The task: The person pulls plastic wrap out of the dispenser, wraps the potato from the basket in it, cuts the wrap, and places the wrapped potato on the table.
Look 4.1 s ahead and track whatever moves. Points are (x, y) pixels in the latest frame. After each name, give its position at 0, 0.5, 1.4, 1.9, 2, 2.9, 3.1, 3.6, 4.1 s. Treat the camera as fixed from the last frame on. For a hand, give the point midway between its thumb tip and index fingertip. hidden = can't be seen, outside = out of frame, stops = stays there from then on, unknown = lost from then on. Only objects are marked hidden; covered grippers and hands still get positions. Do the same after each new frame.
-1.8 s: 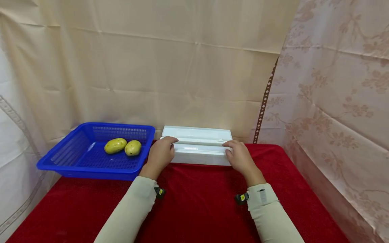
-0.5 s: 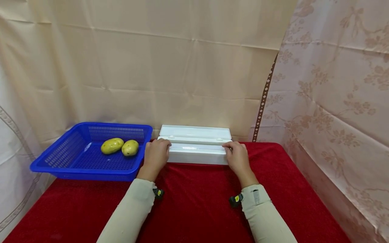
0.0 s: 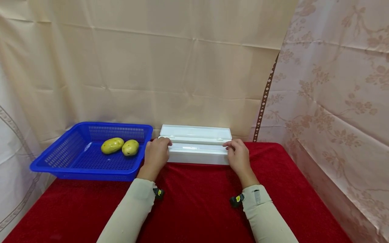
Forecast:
clear plastic wrap: (197, 147) (197, 146) (198, 144) (198, 143) (198, 142) (199, 139) (199, 139) (200, 138) (202, 136)
left hand: (169, 145) (169, 142) (165, 136) (164, 134) (164, 133) (161, 128) (160, 127) (158, 125) (157, 123)
right hand: (227, 147) (225, 146) (230, 141) (233, 138) (234, 137) (239, 133) (240, 131) (244, 129) (249, 127)

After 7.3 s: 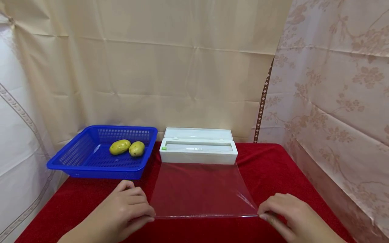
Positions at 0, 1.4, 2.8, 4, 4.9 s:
clear plastic wrap: (202, 187) (200, 199) stops
left hand: (157, 222) (162, 214) (145, 130) (140, 144) (140, 147)
right hand: (259, 219) (239, 210) (229, 184) stops

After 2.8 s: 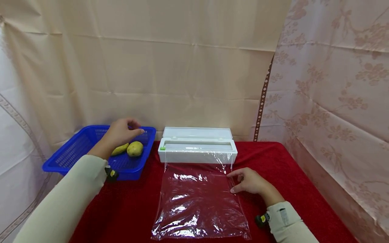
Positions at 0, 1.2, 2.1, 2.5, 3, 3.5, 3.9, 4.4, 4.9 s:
yellow potato: (135, 149) (136, 150) (135, 149) (133, 144) (134, 137) (138, 136) (145, 140) (151, 146) (160, 149)
left hand: (143, 130) (138, 145) (138, 147) (135, 141) (136, 134) (140, 134) (146, 138) (152, 144) (161, 148)

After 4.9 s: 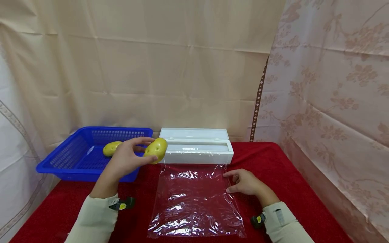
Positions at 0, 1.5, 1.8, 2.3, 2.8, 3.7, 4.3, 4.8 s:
yellow potato: (156, 151) (194, 184) (197, 190) (198, 197) stops
left hand: (157, 149) (194, 184) (197, 190) (198, 197) (197, 198) (198, 198) (183, 197) (174, 231)
right hand: (225, 184) (225, 182) (225, 182) (225, 182) (225, 182) (226, 181) (228, 187) (224, 226)

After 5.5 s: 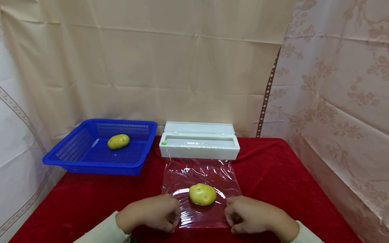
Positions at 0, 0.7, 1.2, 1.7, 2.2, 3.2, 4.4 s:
clear plastic wrap: (202, 190) (202, 186) (202, 183) (202, 182) stops
left hand: (173, 229) (174, 216) (177, 203) (178, 192) (178, 188) (180, 194) (180, 198)
right hand: (233, 229) (234, 221) (234, 210) (230, 199) (228, 192) (225, 194) (223, 198)

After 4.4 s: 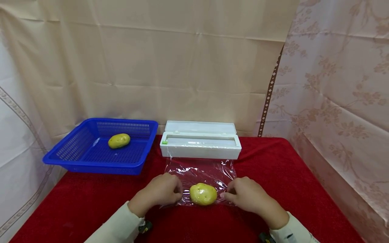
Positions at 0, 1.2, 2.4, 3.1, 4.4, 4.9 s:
clear plastic wrap: (202, 180) (202, 181) (201, 176) (202, 175) (202, 172) (201, 171)
yellow potato: (203, 194) (203, 194) (203, 195) (202, 196) (202, 187) (202, 185)
left hand: (181, 198) (181, 192) (200, 196) (200, 195) (199, 185) (198, 184)
right hand: (224, 198) (228, 196) (211, 200) (210, 196) (209, 186) (210, 185)

